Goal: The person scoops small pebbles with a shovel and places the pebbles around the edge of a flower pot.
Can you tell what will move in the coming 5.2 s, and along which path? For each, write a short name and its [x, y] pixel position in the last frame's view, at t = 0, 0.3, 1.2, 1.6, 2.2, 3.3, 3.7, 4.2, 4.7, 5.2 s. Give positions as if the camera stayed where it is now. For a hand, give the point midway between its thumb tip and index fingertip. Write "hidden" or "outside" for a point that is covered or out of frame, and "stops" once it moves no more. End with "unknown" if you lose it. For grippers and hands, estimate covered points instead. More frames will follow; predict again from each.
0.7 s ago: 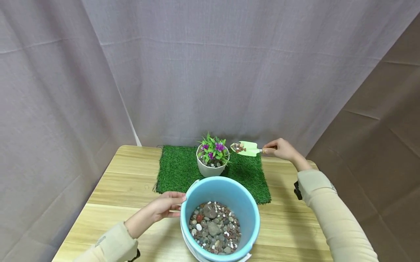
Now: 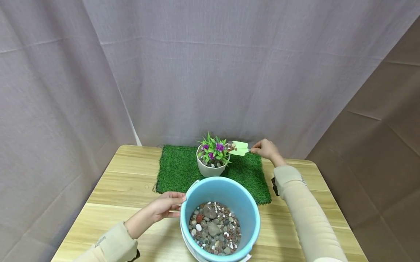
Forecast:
light green shovel with wooden handle: [242, 148] [236, 149] [223, 140] [226, 137] [239, 136] [226, 170] [218, 195] [215, 217] [211, 228] [212, 226]
right hand: [258, 150] [251, 151] [238, 140] [244, 137] [258, 137] [249, 168] [240, 189] [234, 207] [229, 217] [229, 213]

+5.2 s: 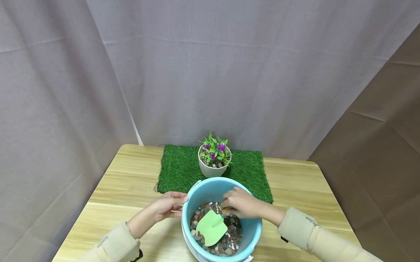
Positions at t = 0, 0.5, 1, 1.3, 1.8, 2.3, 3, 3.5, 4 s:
light green shovel with wooden handle: [213, 226] [215, 219] [219, 195] [220, 181] [218, 170] [216, 170] [215, 165] [213, 160] [213, 161]
few small reddish-brown pebbles: hidden [198, 233] [201, 202] [201, 183] [200, 167] [200, 166] [203, 158] hidden hidden
right hand: [231, 213] [235, 205] [242, 187] [242, 178] [237, 171] [235, 172] [233, 168] stops

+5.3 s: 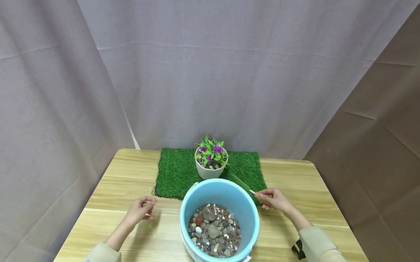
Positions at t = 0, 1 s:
light green shovel with wooden handle: [245, 186] [256, 195]
left hand: [164, 201] [159, 192]
right hand: [264, 193] [267, 204]

